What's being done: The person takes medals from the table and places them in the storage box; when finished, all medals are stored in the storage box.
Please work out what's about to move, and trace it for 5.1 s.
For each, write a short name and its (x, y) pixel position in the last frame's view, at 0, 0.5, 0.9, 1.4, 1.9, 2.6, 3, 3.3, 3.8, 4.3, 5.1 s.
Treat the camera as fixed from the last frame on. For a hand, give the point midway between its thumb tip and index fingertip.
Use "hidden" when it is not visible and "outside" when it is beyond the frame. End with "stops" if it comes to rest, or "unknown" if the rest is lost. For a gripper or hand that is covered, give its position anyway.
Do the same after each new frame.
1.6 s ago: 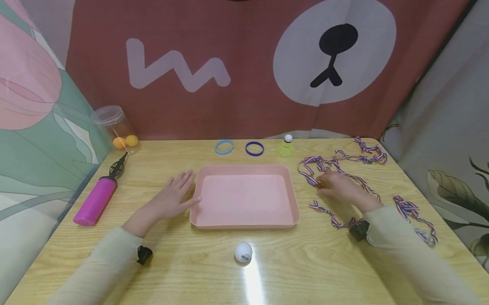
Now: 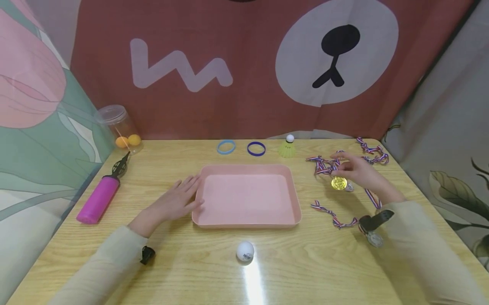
gold medal with striped ribbon: (339, 183) (349, 158) (357, 138) (362, 119) (360, 119) (335, 130) (297, 150) (267, 167) (232, 181) (219, 204) (209, 219)
silver medal with striped ribbon: (349, 187) (349, 187) (349, 191) (322, 177) (305, 177) (311, 182) stops
right hand: (334, 165) (348, 142) (357, 122) (366, 96) (365, 93) (339, 106) (298, 126) (265, 144) (229, 162) (217, 189) (214, 208)

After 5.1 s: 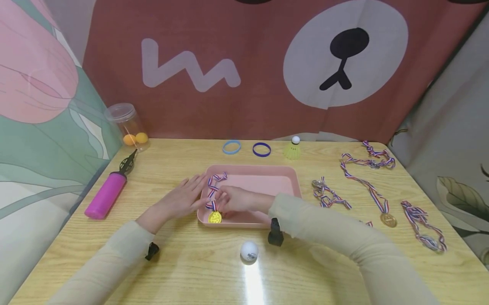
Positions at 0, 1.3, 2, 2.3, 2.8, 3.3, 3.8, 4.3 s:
silver medal with striped ribbon: (316, 184) (316, 184) (316, 184) (316, 184) (318, 183) (319, 184) (318, 185) (331, 183)
right hand: (220, 207) (265, 185) (326, 172) (323, 177) (319, 183) (319, 186) (319, 187) (332, 178)

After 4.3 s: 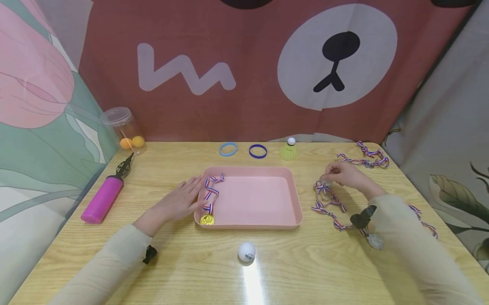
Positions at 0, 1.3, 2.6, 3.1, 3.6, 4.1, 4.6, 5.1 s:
silver medal with striped ribbon: (325, 182) (347, 139) (236, 183) (229, 212) (225, 219) stops
right hand: (327, 178) (345, 133) (233, 176) (224, 201) (222, 208) (222, 209) (226, 205) (263, 184)

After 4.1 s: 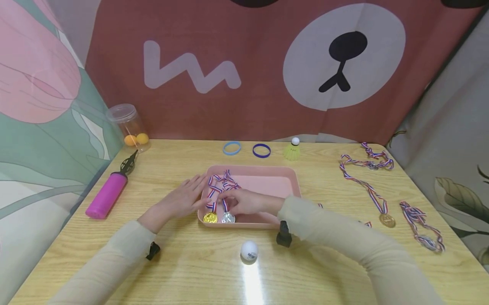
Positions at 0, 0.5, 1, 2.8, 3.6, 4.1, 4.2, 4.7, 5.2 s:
silver medal with striped ribbon: (374, 166) (374, 166) (374, 166) (374, 166) (371, 176) (371, 180) (371, 179) (376, 163) (379, 153)
right hand: (226, 207) (229, 203) (267, 183) (384, 162) (373, 178) (376, 180) (376, 178) (379, 158) (379, 148)

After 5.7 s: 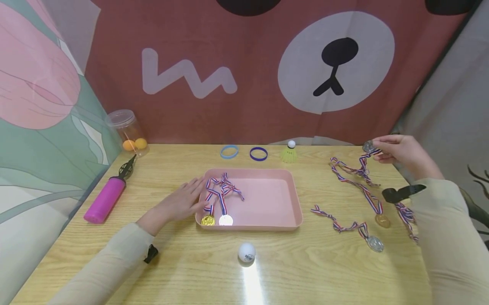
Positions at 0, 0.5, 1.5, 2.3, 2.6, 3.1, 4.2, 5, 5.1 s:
silver medal with striped ribbon: (370, 147) (372, 138) (392, 97) (297, 141) (270, 158) (249, 174) (246, 218) stops
right hand: (375, 143) (379, 134) (399, 84) (297, 130) (268, 148) (248, 165) (244, 213) stops

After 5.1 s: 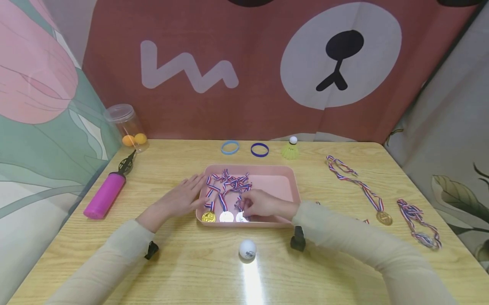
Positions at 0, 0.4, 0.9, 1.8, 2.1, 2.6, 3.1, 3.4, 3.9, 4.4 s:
bronze medal with striped ribbon: (384, 219) (384, 219) (384, 219) (384, 219) (384, 219) (384, 215) (387, 210) (378, 208) (379, 193) (380, 171)
right hand: (245, 214) (250, 210) (283, 188) (377, 199) (384, 211) (385, 216) (385, 213) (381, 205) (384, 187) (388, 168)

